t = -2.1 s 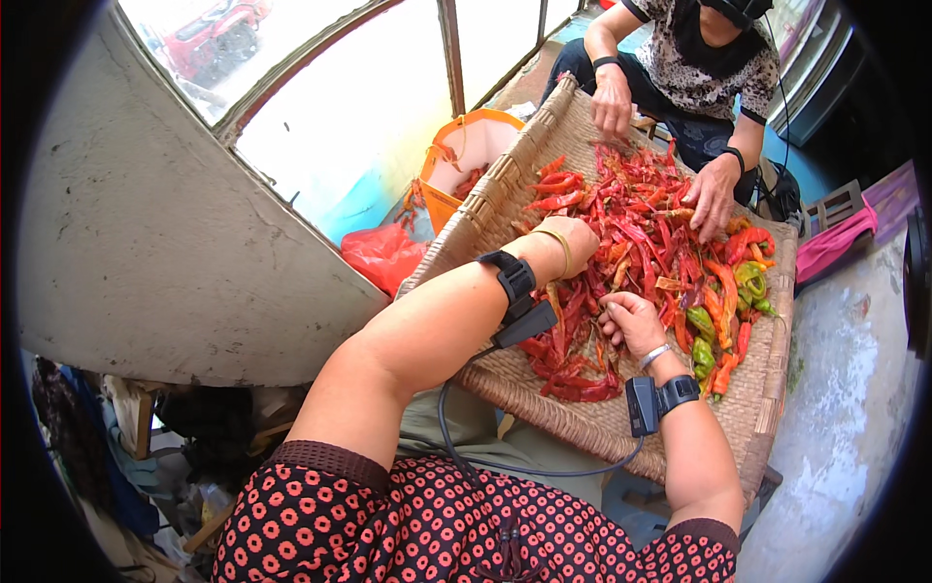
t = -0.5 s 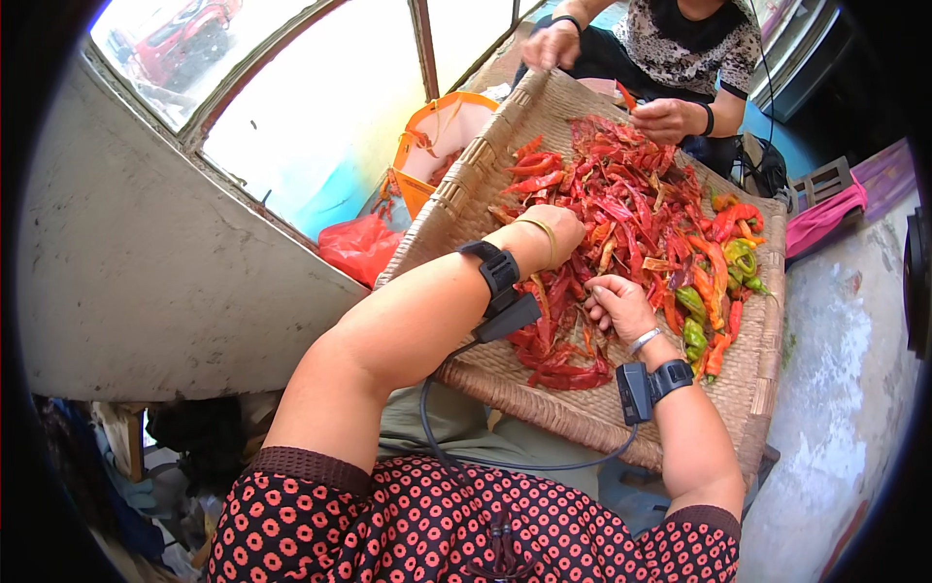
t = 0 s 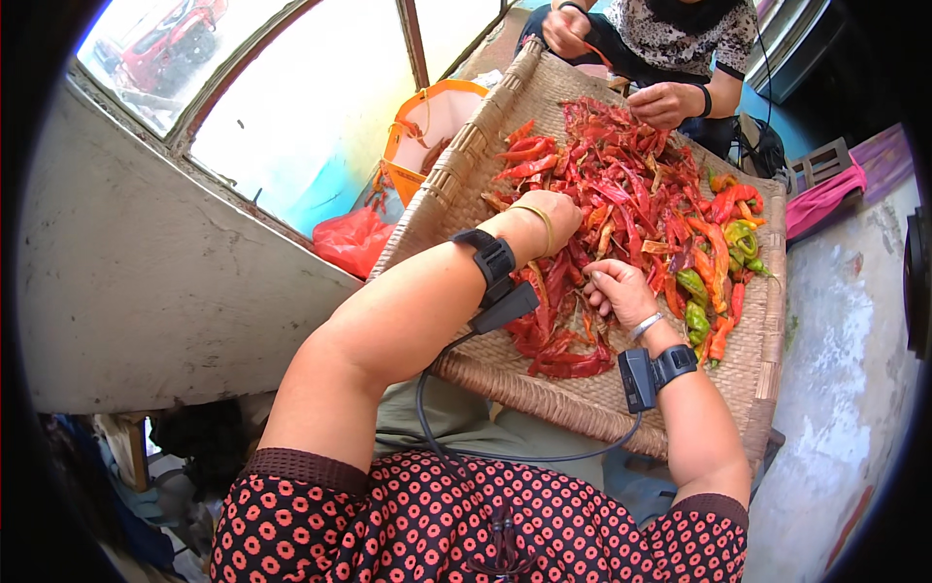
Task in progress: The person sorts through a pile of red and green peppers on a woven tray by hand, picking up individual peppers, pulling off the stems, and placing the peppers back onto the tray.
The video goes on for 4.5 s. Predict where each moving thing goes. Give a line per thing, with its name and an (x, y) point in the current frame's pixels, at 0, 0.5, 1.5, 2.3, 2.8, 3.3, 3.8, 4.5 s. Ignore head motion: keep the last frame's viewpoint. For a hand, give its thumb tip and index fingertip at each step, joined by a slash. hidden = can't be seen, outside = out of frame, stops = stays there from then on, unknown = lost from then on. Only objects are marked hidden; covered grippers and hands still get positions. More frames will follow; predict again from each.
thin red dried pepper: hidden hidden hidden (592, 248) (599, 262) (602, 268) hidden hidden
left hand: (560, 235)/(557, 222) (559, 235)/(559, 222) (558, 229)/(558, 223) (581, 232)/(580, 224) (604, 253)/(587, 249) (609, 252)/(594, 256) (609, 220)/(599, 216) (595, 269)/(587, 257)

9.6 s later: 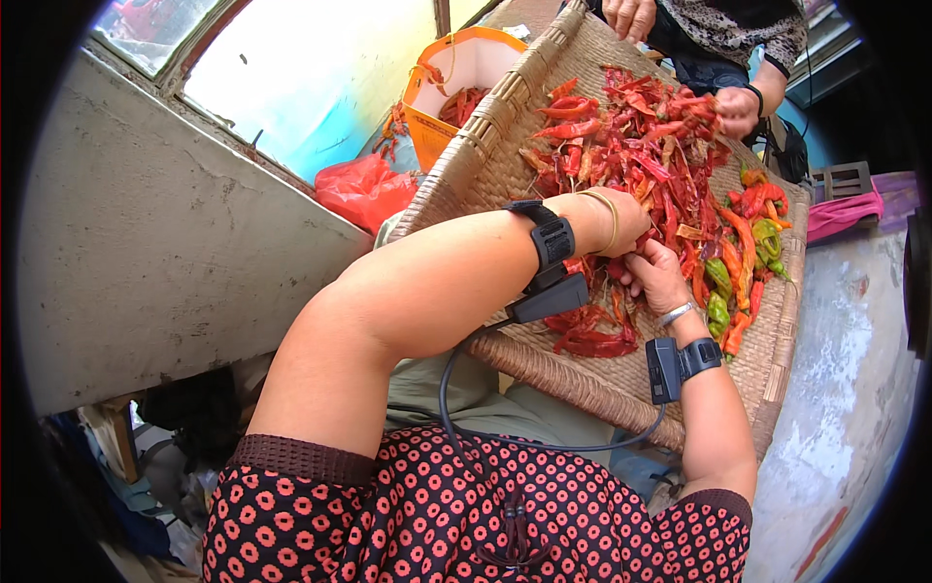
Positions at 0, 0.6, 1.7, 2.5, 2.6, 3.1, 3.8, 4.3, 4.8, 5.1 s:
dark red dried pepper: (642, 240) (645, 238) (657, 228) hidden hidden hidden hidden hidden hidden hidden
left hand: (627, 244)/(622, 235) (634, 240)/(631, 230) (666, 206)/(648, 206) (634, 213)/(636, 201) (611, 239)/(611, 223) (616, 229)/(619, 219) (584, 62)/(571, 46) (593, 206)/(595, 176) (588, 199)/(590, 175) (588, 210)/(597, 181)
right hand: (626, 252)/(619, 249) (630, 249)/(624, 249) (665, 222)/(651, 221) (636, 237)/(629, 239) (636, 238)/(628, 241) (643, 236)/(636, 235) (641, 236)/(633, 234) (640, 239)/(633, 238) (680, 248)/(689, 236) (655, 245)/(666, 213)

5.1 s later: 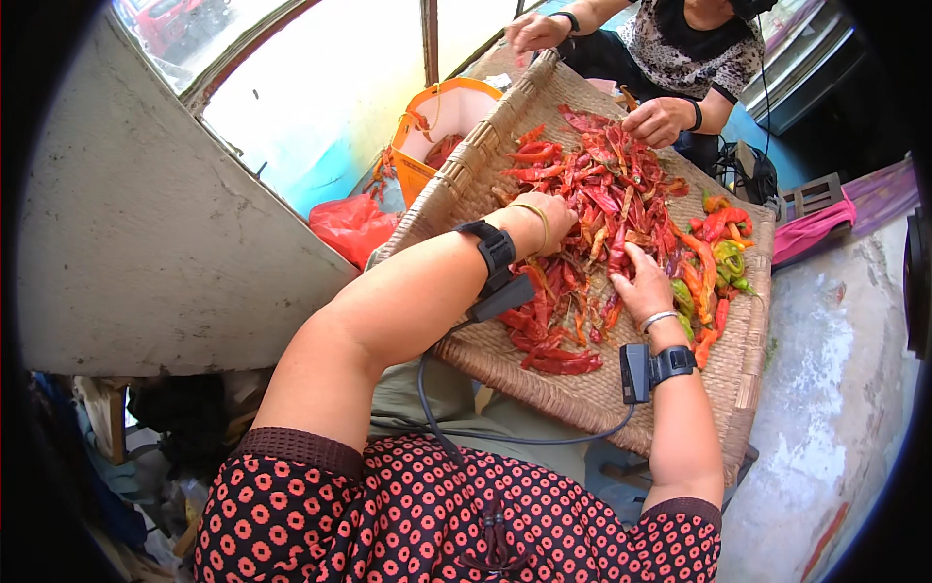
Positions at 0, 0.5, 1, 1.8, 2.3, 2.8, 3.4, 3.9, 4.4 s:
long pale orange pepper: (597, 243) (597, 243) (597, 243) (640, 217) (621, 134) (622, 139) (599, 191) stops
left hand: (554, 242)/(562, 217) (574, 260)/(577, 249) (589, 243)/(587, 232) (599, 234)/(595, 225) (610, 182)/(604, 177) (608, 184)/(602, 178) (584, 261)/(586, 258) (586, 262)/(585, 260) (591, 249)/(593, 238)
right hand: (618, 272)/(628, 243) (594, 274)/(599, 272) (588, 270)/(591, 266) (587, 277)/(586, 274) (589, 270)/(586, 279) (587, 275)/(586, 278) stops

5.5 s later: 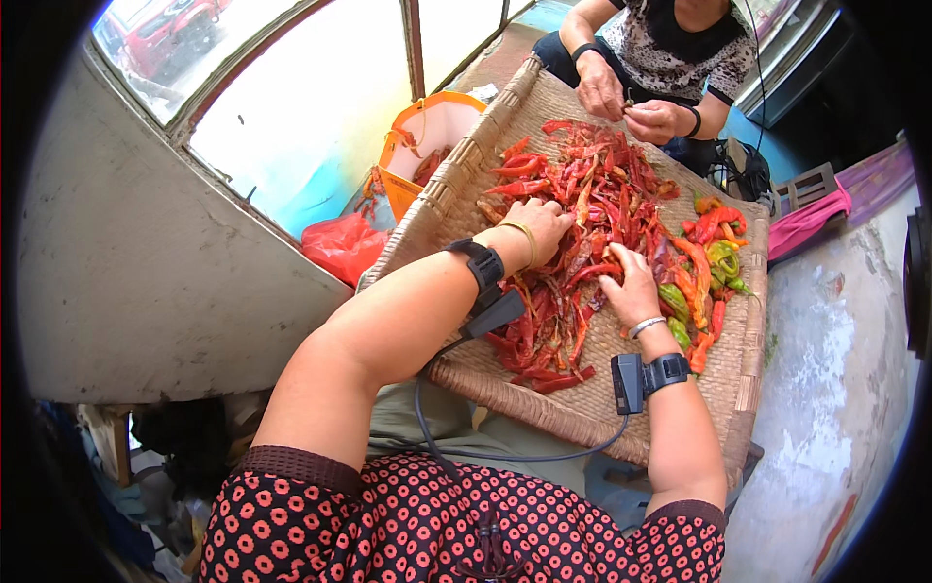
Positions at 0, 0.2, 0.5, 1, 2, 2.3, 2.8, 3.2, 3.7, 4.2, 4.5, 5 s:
slender curved red pepper: (594, 271) (595, 283) (586, 293) (620, 265) hidden hidden hidden hidden hidden hidden hidden hidden
small red pepper: hidden hidden hidden hidden hidden (591, 287) (613, 257) (572, 155) hidden hidden hidden hidden
left hand: (553, 242)/(567, 216) (565, 260)/(573, 247) (581, 279)/(585, 271) (599, 268)/(597, 257) (565, 259)/(572, 241) (558, 264)/(560, 250) (599, 265)/(601, 252) (582, 170)/(585, 180) (571, 264)/(581, 246) (567, 257)/(564, 249) stops
right hand: (607, 274)/(617, 242) (601, 279)/(605, 250) (599, 286)/(603, 281) (619, 264)/(617, 254) (602, 287)/(607, 258) (597, 296)/(602, 286) (608, 260)/(608, 253) (605, 274)/(609, 255) (604, 280)/(602, 272) (606, 283)/(607, 277) (593, 293)/(596, 279) (596, 291)/(599, 281)

